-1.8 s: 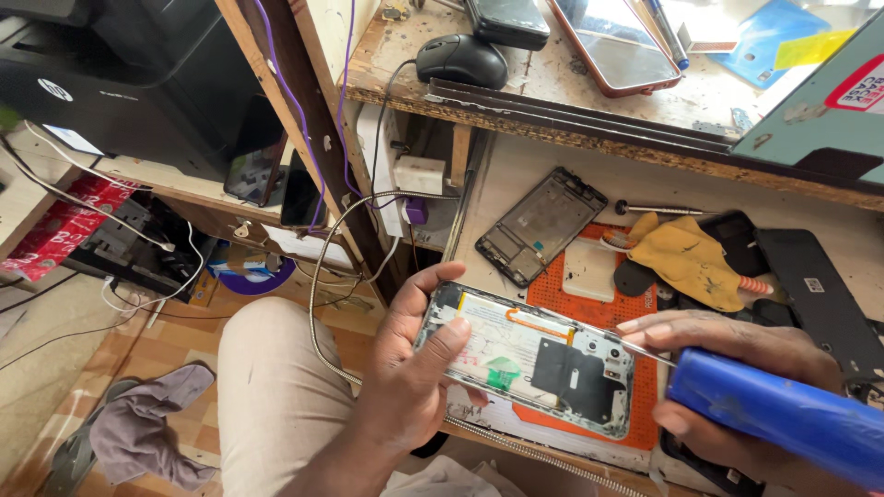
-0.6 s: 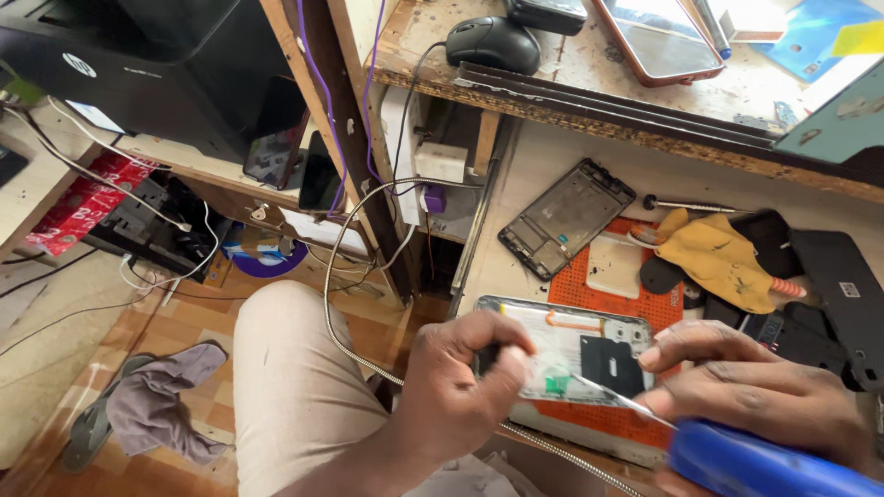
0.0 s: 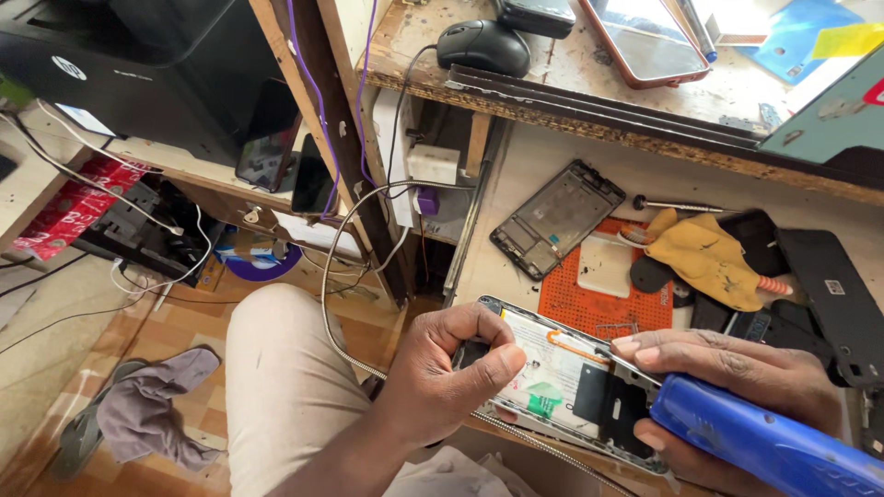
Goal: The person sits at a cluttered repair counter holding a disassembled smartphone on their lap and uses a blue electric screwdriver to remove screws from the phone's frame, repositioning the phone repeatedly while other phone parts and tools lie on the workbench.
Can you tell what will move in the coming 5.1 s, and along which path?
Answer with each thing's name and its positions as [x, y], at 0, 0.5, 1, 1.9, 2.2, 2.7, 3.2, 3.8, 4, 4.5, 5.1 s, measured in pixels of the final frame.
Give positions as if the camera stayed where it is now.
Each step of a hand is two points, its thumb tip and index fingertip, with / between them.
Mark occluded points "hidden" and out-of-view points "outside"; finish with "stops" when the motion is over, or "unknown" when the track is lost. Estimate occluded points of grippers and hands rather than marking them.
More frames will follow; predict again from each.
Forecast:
opened smartphone with exposed battery: [564, 387] [564, 390] [559, 387] [558, 397] [560, 398] [557, 398] [557, 398] [557, 403] [556, 403] [555, 402] [559, 408]
blue electric screwdriver: [757, 442] [766, 446] [761, 445] [748, 451] [757, 450] [751, 450] [757, 450] [751, 453] [749, 454] [746, 454] [740, 454]
left hand: [516, 357]/[510, 365] [509, 342]/[519, 301] [500, 337]/[507, 281] [506, 343]/[516, 290] [505, 343]/[520, 290] [506, 343]/[523, 292] [503, 344]/[521, 292] [504, 346]/[521, 296] [503, 345]/[521, 298] [501, 345]/[520, 296] [511, 351]/[528, 303]
right hand: [639, 431]/[633, 348] [651, 433]/[648, 357] [648, 433]/[646, 356] [640, 443]/[631, 363] [645, 438]/[641, 358] [644, 440]/[636, 359] [643, 437]/[642, 359] [645, 443]/[637, 363] [644, 448]/[637, 365] [638, 446]/[633, 364] [625, 445]/[628, 364]

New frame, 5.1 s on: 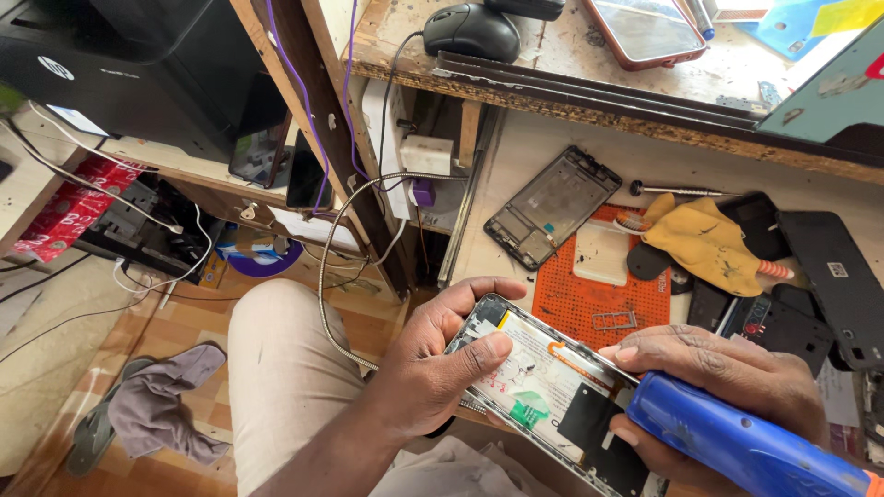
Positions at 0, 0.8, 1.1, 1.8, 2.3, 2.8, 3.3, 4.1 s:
opened smartphone with exposed battery: [552, 398] [551, 416] [549, 414] [548, 416] [548, 415] [549, 418] [551, 421] [548, 433]
blue electric screwdriver: [735, 440] [731, 447] [736, 450] [738, 448] [738, 450] [733, 450] [730, 450] [750, 431]
left hand: [503, 340]/[521, 292] [509, 356]/[534, 307] [506, 354]/[532, 305] [506, 354]/[532, 305] [506, 353]/[531, 307] [509, 357]/[534, 308] [510, 360]/[535, 311] [508, 369]/[537, 297]

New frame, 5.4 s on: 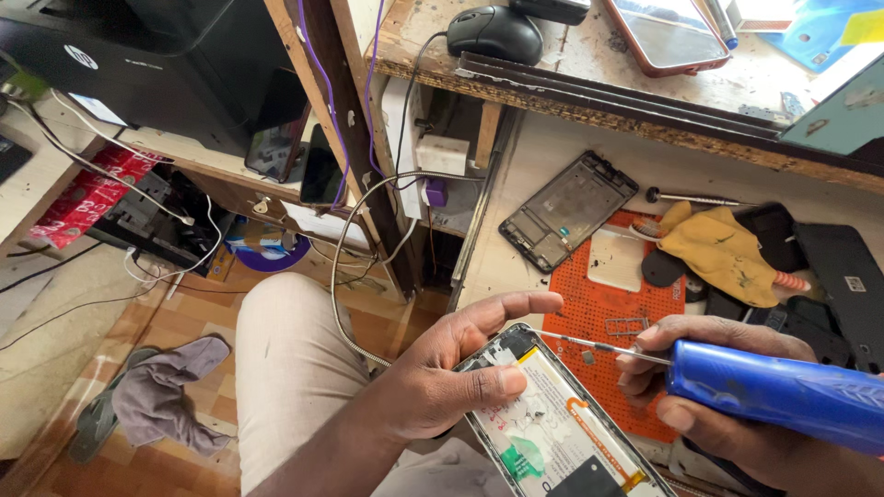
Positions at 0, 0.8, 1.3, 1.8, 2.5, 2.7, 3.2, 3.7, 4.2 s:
opened smartphone with exposed battery: [552, 440] [550, 442] [545, 456] [550, 447] [577, 403] [580, 404] [580, 386] stops
blue electric screwdriver: [780, 395] [778, 374] [775, 369] [802, 336] [785, 432] [788, 450] [791, 434] [776, 428] [774, 431]
left hand: [515, 375]/[555, 306] [517, 381]/[558, 311] [520, 399]/[569, 323] [522, 390]/[559, 320] [528, 358]/[538, 357] [531, 360]/[540, 359] [527, 329]/[529, 301] [518, 331]/[528, 284] [518, 331]/[530, 289]
right hand: [664, 403]/[650, 346] [672, 394]/[654, 336] [679, 399]/[648, 344] [743, 357]/[701, 299] [676, 454]/[658, 378] [669, 463]/[656, 380] [687, 432]/[679, 355] [664, 424]/[661, 347] [659, 427]/[656, 350]

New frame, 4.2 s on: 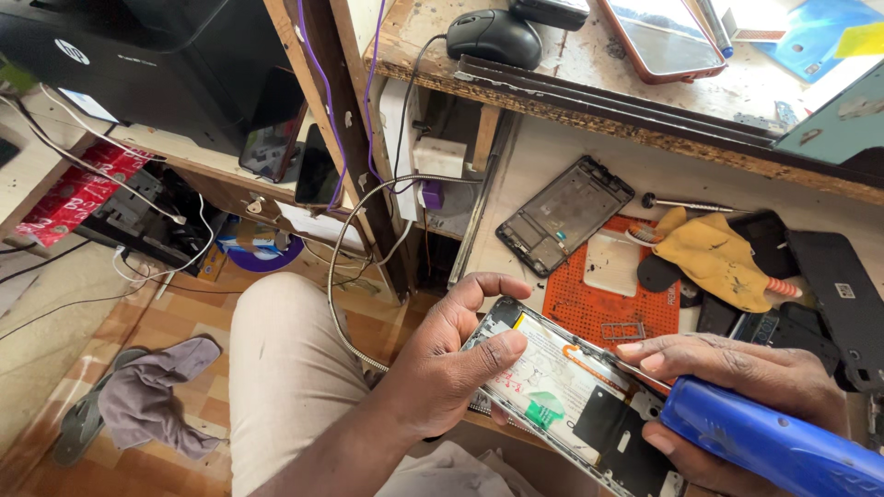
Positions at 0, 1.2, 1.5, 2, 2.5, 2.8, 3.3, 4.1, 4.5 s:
opened smartphone with exposed battery: [570, 396] [570, 407] [569, 412] [566, 436] [560, 452] [556, 463] [546, 472] stops
blue electric screwdriver: [768, 440] [767, 450] [760, 453] [754, 453] [761, 448] [769, 390] [762, 344] [754, 334] [756, 331]
left hand: [514, 338]/[526, 294] [516, 343]/[529, 300] [518, 347]/[530, 295] [528, 370]/[547, 306] [529, 385]/[556, 315] [530, 400]/[563, 328] [529, 411]/[572, 340] [525, 419]/[567, 344] [525, 421]/[571, 348]
right hand: [654, 435]/[651, 358] [647, 436]/[649, 361] [640, 443]/[640, 366] [636, 444]/[637, 367] [643, 451]/[633, 376] [663, 421]/[644, 354] [686, 374]/[635, 334] [682, 363]/[632, 329] [689, 365]/[635, 327]

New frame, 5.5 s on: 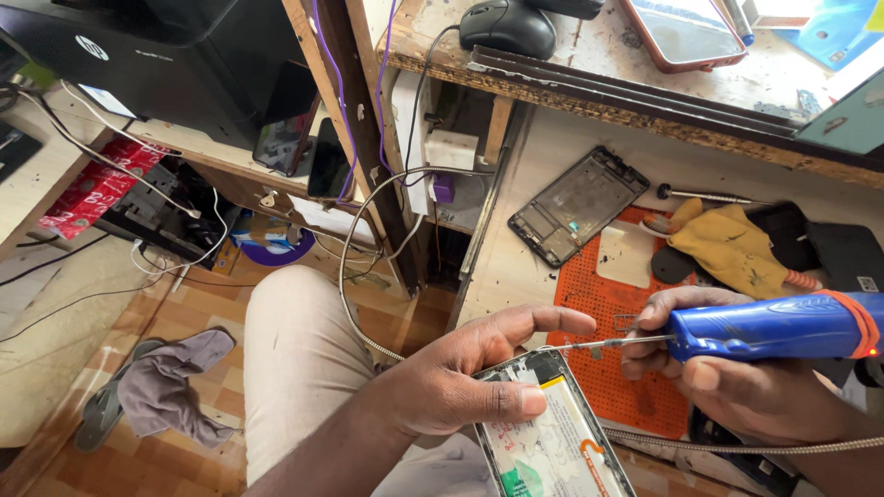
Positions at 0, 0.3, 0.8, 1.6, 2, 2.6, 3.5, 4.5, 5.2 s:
opened smartphone with exposed battery: [554, 460] [555, 461] [557, 463] [556, 467] [557, 467] [556, 467] [557, 469] [522, 406] [518, 436]
blue electric screwdriver: [779, 327] [779, 327] [774, 329] [765, 328] [759, 331] [754, 336] [795, 323] [840, 368] [829, 428]
left hand: [536, 399]/[585, 330] [536, 401]/[587, 329] [539, 404]/[588, 334] [541, 406]/[591, 335] [542, 404]/[593, 335] [541, 408]/[587, 338] [546, 412]/[591, 338] [527, 331]/[545, 316] [516, 366]/[522, 369]
right hand: [691, 360]/[652, 313] [695, 359]/[651, 316] [694, 363]/[644, 323] [685, 366]/[636, 325] [679, 370]/[632, 328] [672, 372]/[628, 333] [727, 347]/[678, 295] [736, 392]/[690, 330] [737, 465]/[704, 380]

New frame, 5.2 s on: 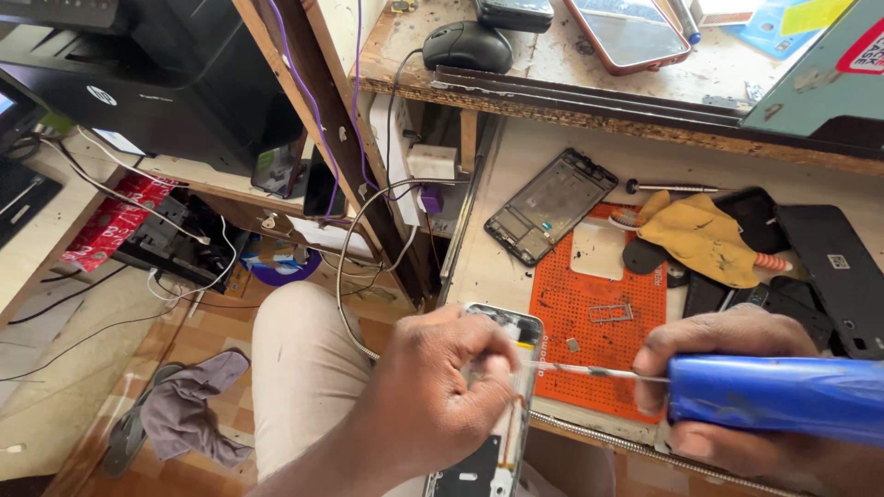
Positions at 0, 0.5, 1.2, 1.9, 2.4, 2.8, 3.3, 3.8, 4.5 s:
opened smartphone with exposed battery: [490, 421] [494, 401] [498, 396] stops
blue electric screwdriver: [780, 395] [788, 392] [742, 372] [738, 377] [735, 379] [735, 382] [731, 384] [740, 377] [733, 387]
left hand: [486, 355]/[493, 359] [513, 336]/[501, 286] [516, 340]/[524, 302] [520, 344]/[529, 309] stops
right hand: [699, 437]/[667, 359] [674, 403]/[655, 330] [645, 392]/[622, 321] [650, 397]/[635, 325] [647, 396]/[630, 325] [644, 401]/[626, 327] [634, 400]/[623, 324] [652, 398]/[635, 325] [643, 403]/[626, 329]

